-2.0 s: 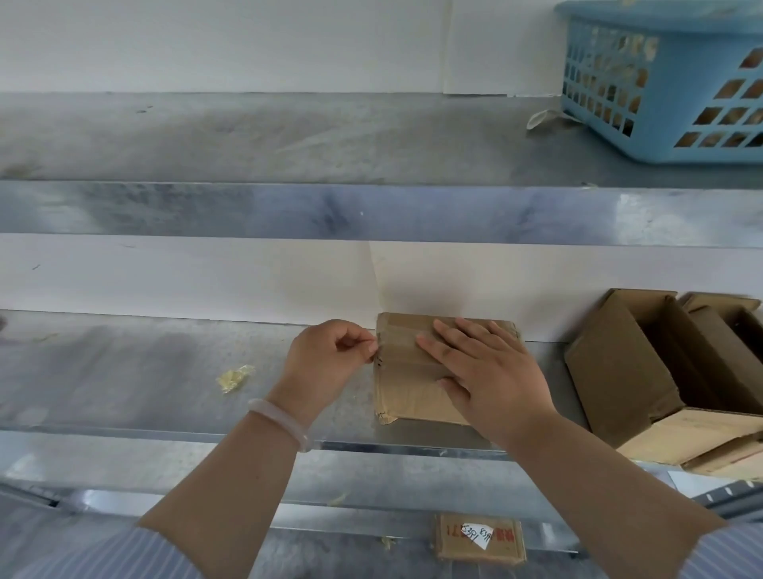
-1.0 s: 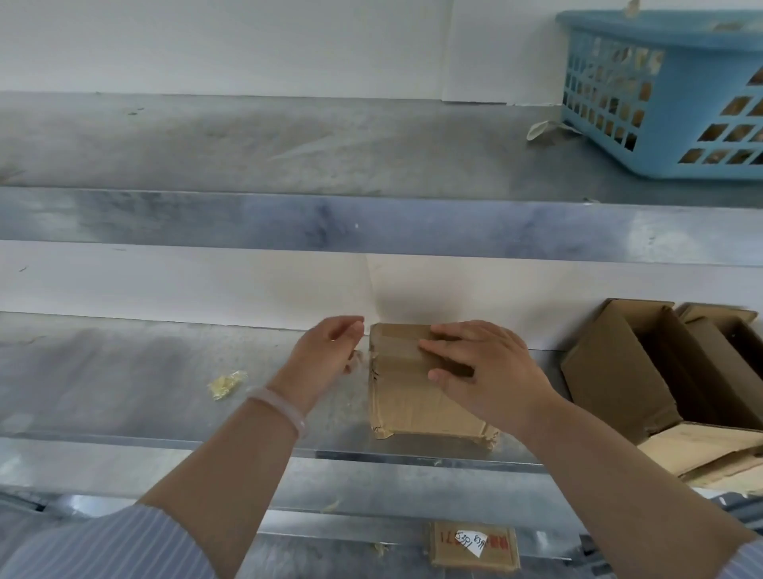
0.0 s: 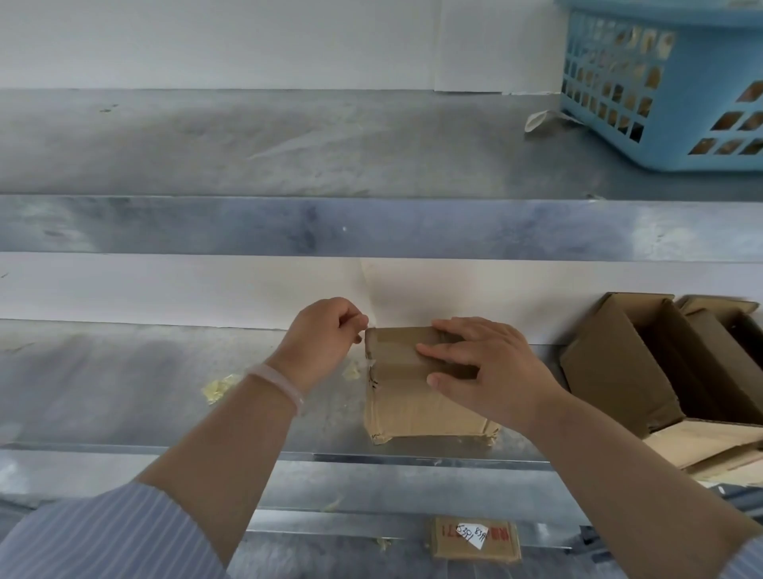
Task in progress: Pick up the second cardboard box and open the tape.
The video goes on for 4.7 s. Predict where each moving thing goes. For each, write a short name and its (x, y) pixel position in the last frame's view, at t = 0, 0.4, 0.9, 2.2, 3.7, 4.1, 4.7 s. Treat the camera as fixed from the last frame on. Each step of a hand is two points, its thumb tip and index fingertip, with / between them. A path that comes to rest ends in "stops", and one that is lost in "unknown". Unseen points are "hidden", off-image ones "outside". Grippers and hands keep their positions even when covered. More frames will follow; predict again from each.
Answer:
small taped cardboard box: (422, 387) (422, 387) (422, 389) (423, 392) (426, 391) (455, 387) (461, 390)
left hand: (360, 315)/(361, 329) (348, 328)/(360, 332) (359, 337)/(361, 347) (358, 354)/(368, 361) (361, 356)/(366, 319) (448, 369)/(449, 330) (473, 353)/(465, 329)
right hand: (432, 373)/(413, 343) (426, 375)/(411, 344) (426, 376)/(411, 345) (429, 381)/(413, 350) (431, 372)/(414, 337) (519, 348)/(510, 315) (518, 381)/(519, 379)

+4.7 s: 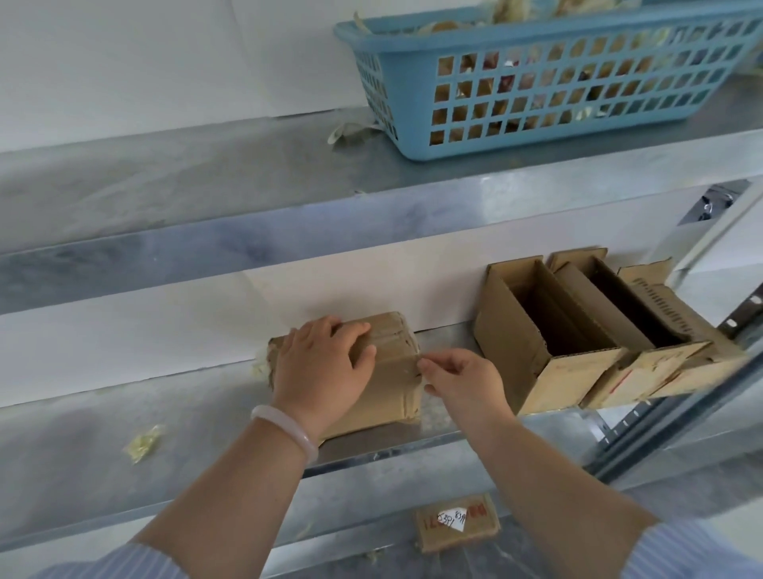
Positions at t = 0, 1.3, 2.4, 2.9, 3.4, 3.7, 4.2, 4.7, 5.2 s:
small taped cardboard box: (367, 382) (367, 396) (363, 400) (364, 398) (369, 397) (371, 402) stops
left hand: (368, 345)/(364, 325) (363, 370)/(362, 346) (360, 385)/(365, 357) (363, 373)/(365, 349) (365, 374)/(366, 349) (377, 370)/(386, 351) (394, 353)/(403, 351) (390, 358)/(400, 358) (393, 362)/(398, 358)
right hand: (418, 361)/(418, 359) (406, 336)/(408, 335) (403, 333)/(403, 342) (410, 334)/(410, 346) (404, 351)/(397, 334) (411, 355)/(400, 336) (416, 381)/(401, 357) (417, 374)/(411, 359) (412, 358)/(413, 350)

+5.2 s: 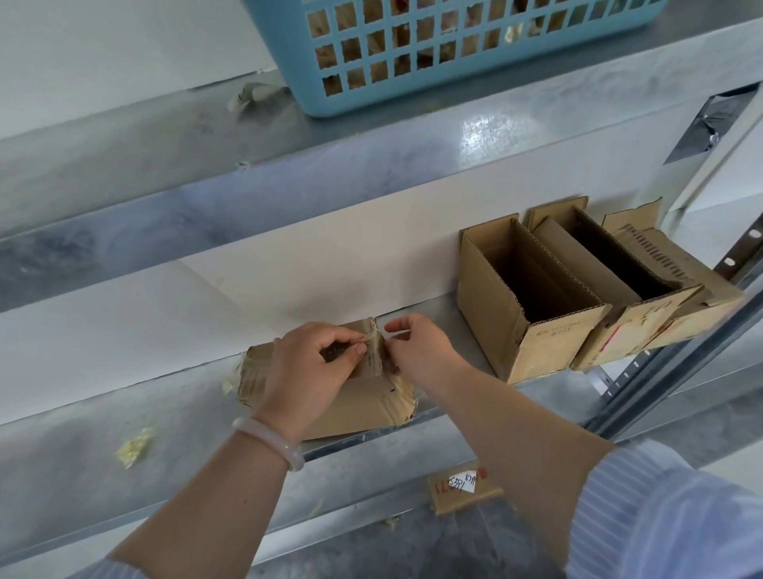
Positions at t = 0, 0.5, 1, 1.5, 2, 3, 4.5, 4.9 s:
small taped cardboard box: (346, 388) (349, 388) (344, 389) (332, 381) (299, 375) (284, 391) stops
left hand: (363, 344)/(367, 339) (365, 339)/(372, 336) (355, 338)/(369, 330) (340, 357)/(362, 330) (231, 377)/(235, 379) (235, 363)/(231, 368) (232, 368)/(226, 375) (248, 362)/(241, 368)
right hand: (387, 336)/(386, 328) (402, 293)/(396, 282) (382, 361)/(388, 359) (344, 366)/(336, 326) (313, 368)/(309, 336) (251, 403)/(263, 340) (260, 410)/(264, 342) (239, 401)/(256, 356)

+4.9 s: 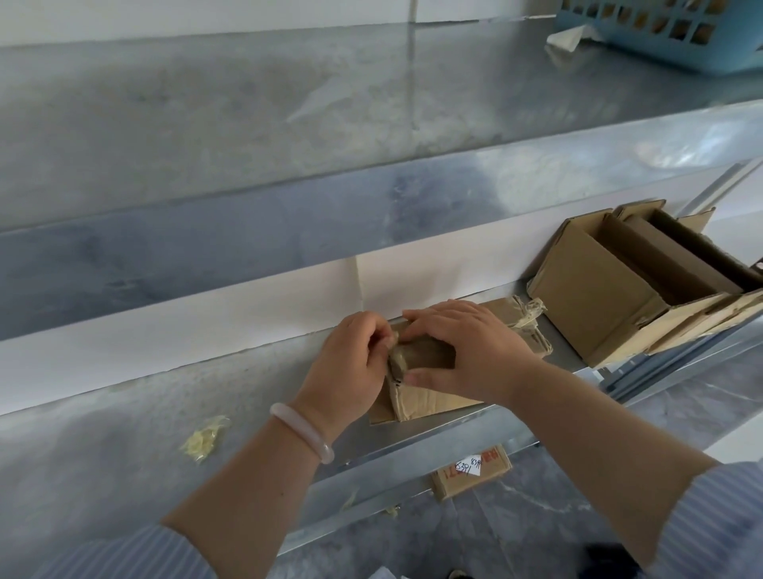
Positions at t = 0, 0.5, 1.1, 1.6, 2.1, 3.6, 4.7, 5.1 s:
small taped cardboard box: (444, 364) (443, 364) (447, 363) (443, 366) (441, 360) (379, 341) (393, 339) (397, 336)
left hand: (387, 338)/(388, 344) (384, 349)/(381, 321) (400, 356)/(400, 319) (402, 355)/(395, 315) (389, 356)/(408, 337) (386, 338)/(381, 311) (427, 363)/(403, 272) (431, 349)/(411, 271)
right hand: (400, 379)/(396, 332) (384, 343)/(396, 337) (415, 302)/(424, 310) (416, 342)/(410, 342) (415, 365)/(418, 322) (397, 384)/(436, 314) (444, 334)/(429, 298) (457, 322)/(454, 318)

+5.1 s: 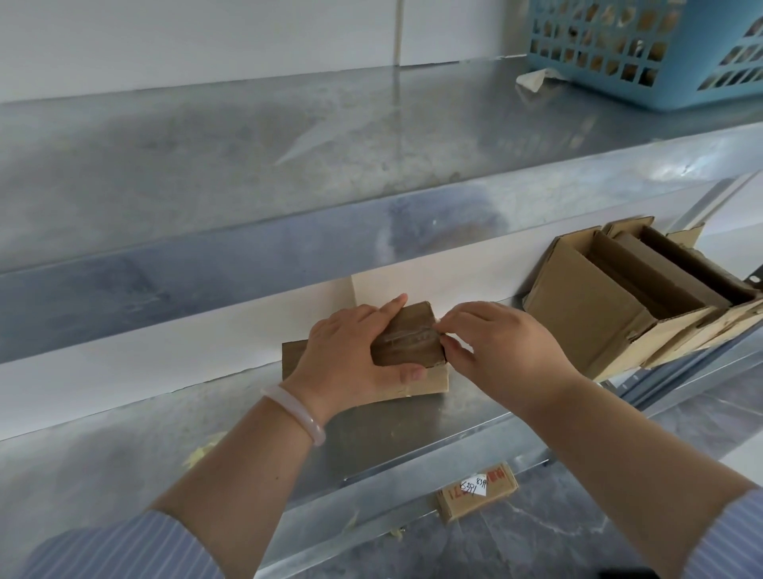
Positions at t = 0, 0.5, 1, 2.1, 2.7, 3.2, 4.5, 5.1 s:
small taped cardboard box: (391, 352) (387, 350) (389, 359) (380, 355) (377, 351) (364, 352) (330, 381) (325, 375)
left hand: (424, 364)/(404, 290) (421, 365)/(404, 293) (429, 378)/(411, 299) (414, 374)/(390, 296) (401, 376)/(379, 304) (369, 377)/(347, 315) (314, 389)/(288, 337) (304, 375)/(290, 342)
right hand: (448, 338)/(445, 334) (444, 326)/(449, 334) (422, 352)/(426, 345) (396, 349)/(400, 339) (434, 307)/(436, 294) (430, 319)/(422, 309) (375, 315)/(368, 317) (319, 353)/(335, 356)

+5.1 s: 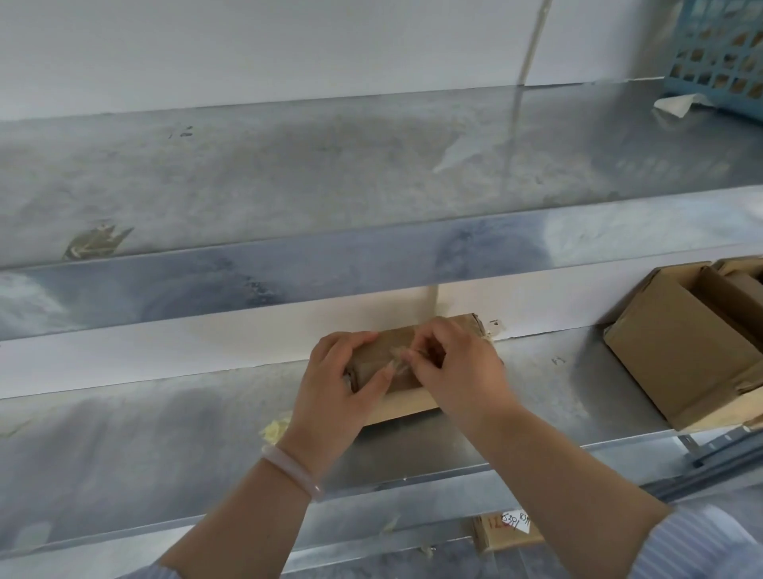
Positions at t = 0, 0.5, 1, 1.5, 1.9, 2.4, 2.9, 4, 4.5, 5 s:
small taped cardboard box: (408, 372) (424, 363) (418, 368) (420, 362) (422, 362) (418, 363) (417, 359) (414, 360) (422, 362) (424, 362)
left hand: (389, 369)/(377, 336) (397, 376)/(395, 342) (391, 368)/(389, 337) (388, 366)/(387, 334) (392, 366)/(391, 333) (391, 365)/(389, 332) (389, 361)/(386, 329) (385, 359)/(392, 337) (393, 363)/(402, 346) (390, 366)/(401, 345)
right hand: (404, 351)/(420, 356) (408, 370)/(403, 354) (424, 349)/(422, 346) (408, 364)/(405, 332) (405, 358)/(407, 339) (410, 346)/(422, 345) (427, 349)/(423, 328) (438, 340)/(433, 340) (444, 341)/(455, 339) (466, 333)/(471, 334)

